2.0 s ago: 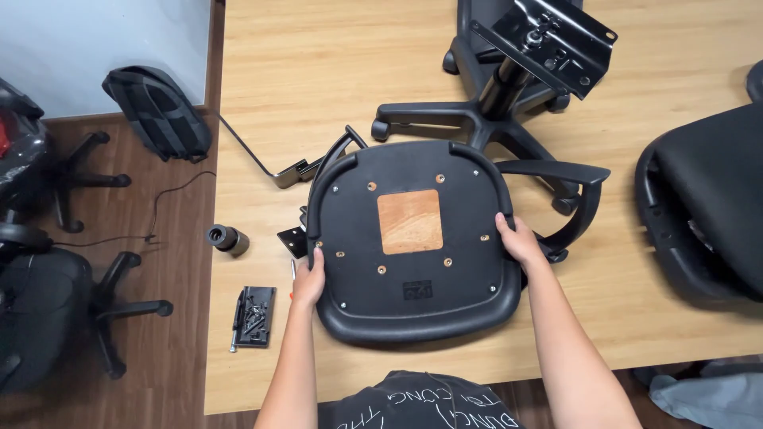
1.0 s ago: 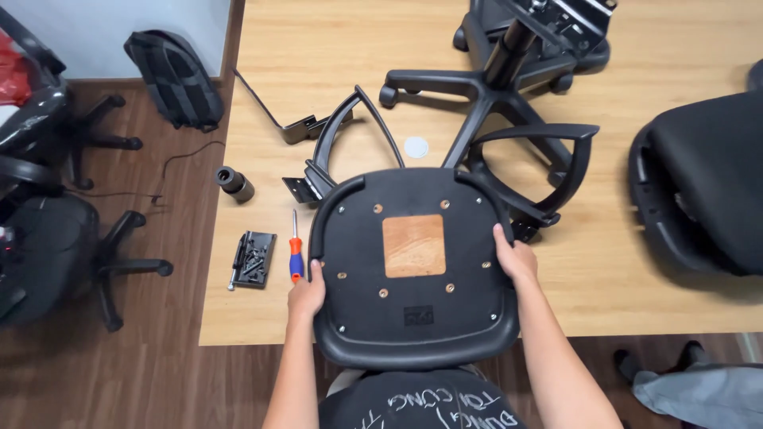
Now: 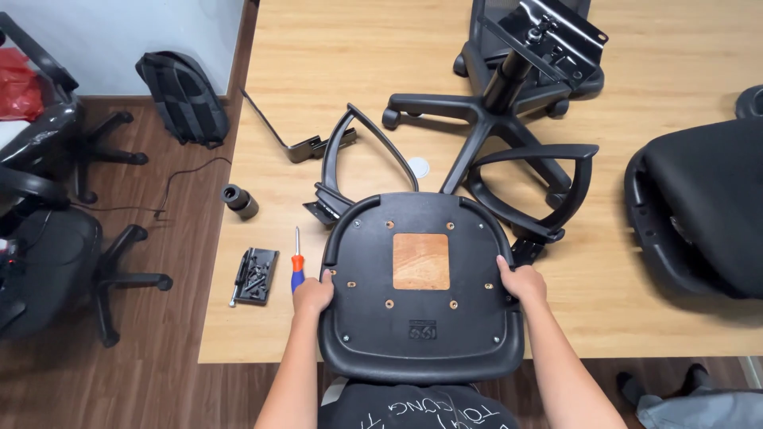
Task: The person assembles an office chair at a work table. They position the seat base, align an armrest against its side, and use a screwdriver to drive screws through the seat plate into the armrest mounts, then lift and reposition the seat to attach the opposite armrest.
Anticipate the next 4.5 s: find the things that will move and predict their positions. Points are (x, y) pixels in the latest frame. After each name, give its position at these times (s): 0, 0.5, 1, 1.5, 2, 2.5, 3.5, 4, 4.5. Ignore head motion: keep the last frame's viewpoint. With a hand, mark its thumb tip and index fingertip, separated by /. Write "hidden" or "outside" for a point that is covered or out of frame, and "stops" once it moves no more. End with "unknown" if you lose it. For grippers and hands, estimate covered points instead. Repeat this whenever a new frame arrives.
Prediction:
black chair seat with wooden square: (421, 282) (420, 277) (422, 265) stops
black loop armrest: (361, 163) (361, 163) (361, 163) (361, 163) (353, 158) (355, 148) (346, 130) (349, 138) (350, 137)
black loop armrest: (534, 191) (534, 191) (534, 191) (534, 191) (534, 191) (541, 184) (561, 147) (437, 93) (411, 113)
five-leg wheeled chair base with mechanism: (492, 112) (492, 112) (481, 91) (476, 83) (477, 91) stops
left hand: (327, 271)/(317, 289) (348, 257)/(324, 258) (356, 252)/(323, 249) (354, 253)/(320, 249) (322, 209)/(326, 224) (310, 193)/(310, 200) (316, 176)/(325, 186) (313, 173)/(316, 184) (312, 168)/(314, 176)
right hand: (499, 257)/(517, 277) (467, 181)/(487, 174) (429, 162)/(451, 161) (425, 140)/(429, 149) (436, 171)/(439, 168) (505, 142)/(509, 132) (577, 120)/(567, 93) (472, 95)/(477, 58) (433, 117)/(443, 86)

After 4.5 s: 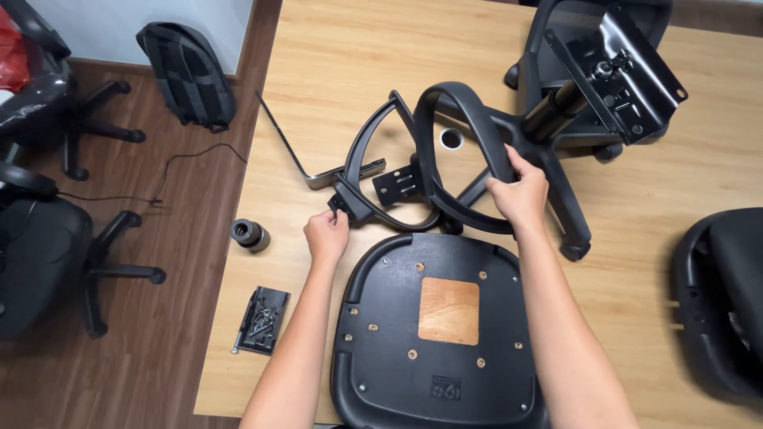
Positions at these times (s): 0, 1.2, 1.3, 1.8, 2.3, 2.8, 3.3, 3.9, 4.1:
black loop armrest: (459, 161) (430, 169) (432, 168) (437, 169) (448, 176) stops
left hand: (341, 210)/(342, 216) (347, 196)/(345, 208) (346, 192)/(344, 205) (358, 206)/(349, 217) (368, 298)/(368, 291) (317, 342)/(314, 336) (304, 345)/(303, 324) (312, 322)/(307, 320) (329, 325)/(313, 325)
right hand: (491, 181)/(506, 145) (459, 184)/(473, 156) (467, 188)/(479, 162) (478, 223)/(496, 201) (447, 312)/(451, 302) (427, 341)/(426, 331) (403, 345)/(400, 339) (382, 339)/(379, 333) (384, 342)/(381, 336)

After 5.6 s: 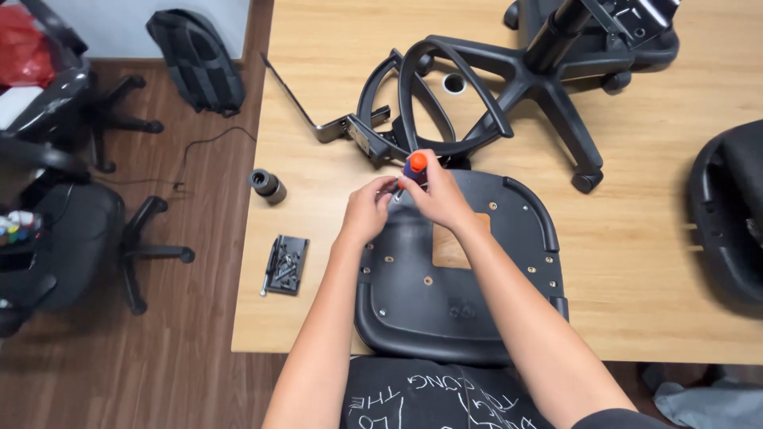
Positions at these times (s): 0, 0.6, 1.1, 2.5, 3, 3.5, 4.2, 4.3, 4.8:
orange and blue screwdriver: (412, 173) (409, 171) (401, 175) (394, 172) (395, 171) (408, 168) (408, 163) (409, 162) (400, 161)
left hand: (387, 194)/(391, 178) (392, 192)/(399, 185) (396, 196)/(400, 190) (397, 193)/(400, 186) (397, 193)/(399, 185) (400, 174)/(404, 158) (402, 169)/(402, 148) (405, 170)/(403, 150) (399, 164)/(398, 151)
right hand: (402, 179)/(410, 162) (392, 173)/(400, 157) (380, 178)/(388, 156) (376, 159)/(394, 152) (375, 155)/(389, 148) (376, 165)/(386, 134) (382, 162)/(397, 137) (383, 158)/(403, 150) (370, 158)/(388, 137)

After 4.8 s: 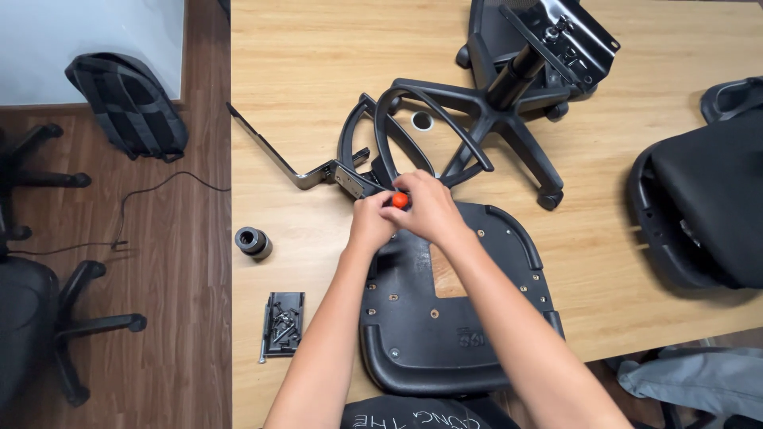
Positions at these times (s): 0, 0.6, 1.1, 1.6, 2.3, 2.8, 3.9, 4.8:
left hand: (404, 209)/(400, 196) (404, 211)/(405, 195) (405, 218)/(402, 193) (401, 216)/(401, 197) (405, 209)/(398, 195) (412, 210)/(402, 191) (406, 215)/(396, 204) (386, 235)/(388, 223)
right hand: (386, 211)/(399, 189) (393, 204)/(406, 184) (401, 208)/(390, 193) (399, 206)/(389, 197) (389, 207)/(399, 192) (396, 210)/(406, 189) (392, 212)/(398, 195) (413, 209)/(414, 182)

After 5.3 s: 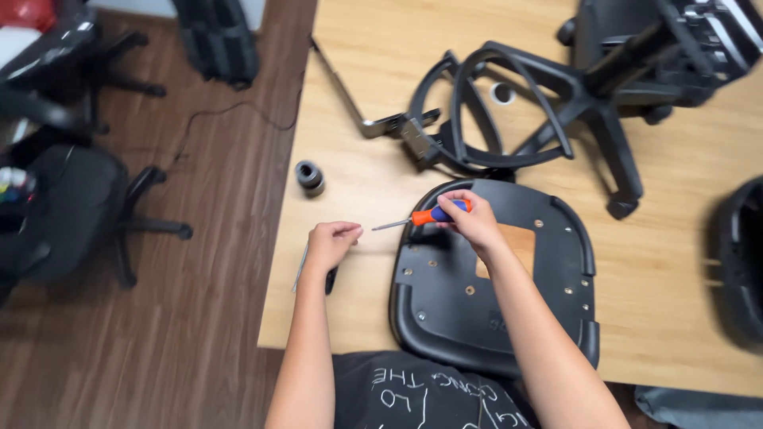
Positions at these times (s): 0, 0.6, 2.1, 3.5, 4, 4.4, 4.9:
orange and blue screwdriver: (423, 217) (390, 239) (626, 216) (629, 209) (635, 198) (622, 195) (629, 194)
left hand: (359, 233)/(357, 229) (312, 249)/(309, 248) (565, 238)/(578, 217) (582, 222)/(588, 209) (608, 210)/(619, 197) (610, 209)/(600, 194) (609, 206)/(608, 192)
right hand: (441, 199)/(441, 200) (407, 222)/(408, 217) (623, 213)/(635, 200) (628, 208)/(640, 194) (641, 193)/(651, 192) (634, 195)/(653, 182) (639, 188)/(652, 184)

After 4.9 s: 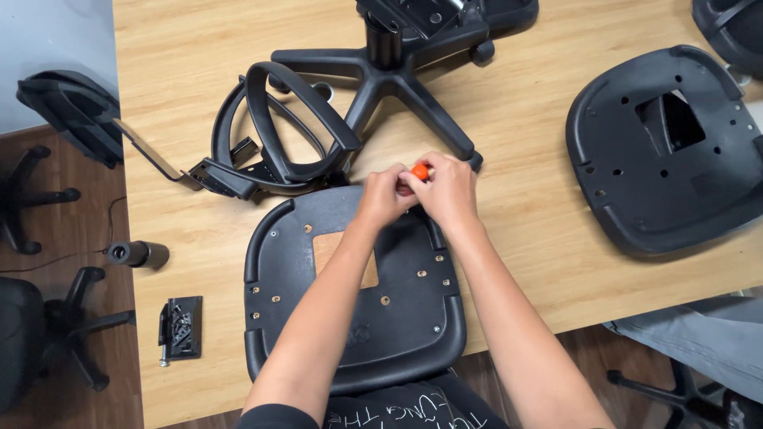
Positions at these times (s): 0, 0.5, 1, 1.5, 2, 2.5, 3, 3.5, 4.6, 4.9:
left hand: (416, 192)/(411, 178) (418, 192)/(415, 173) (417, 197)/(420, 180) (417, 197)/(420, 179) (426, 199)/(422, 180) (421, 196)/(420, 179) (421, 194)/(417, 178) (425, 191)/(420, 167) (424, 197)/(424, 182) (426, 211)/(414, 188)
right hand: (403, 175)/(419, 165) (404, 177)/(425, 165) (414, 184)/(414, 161) (418, 182)/(406, 167) (425, 182)/(410, 169) (416, 190)/(403, 171) (410, 177)/(404, 162) (416, 191)/(411, 163) (423, 184)/(410, 159) (419, 177)/(424, 162)

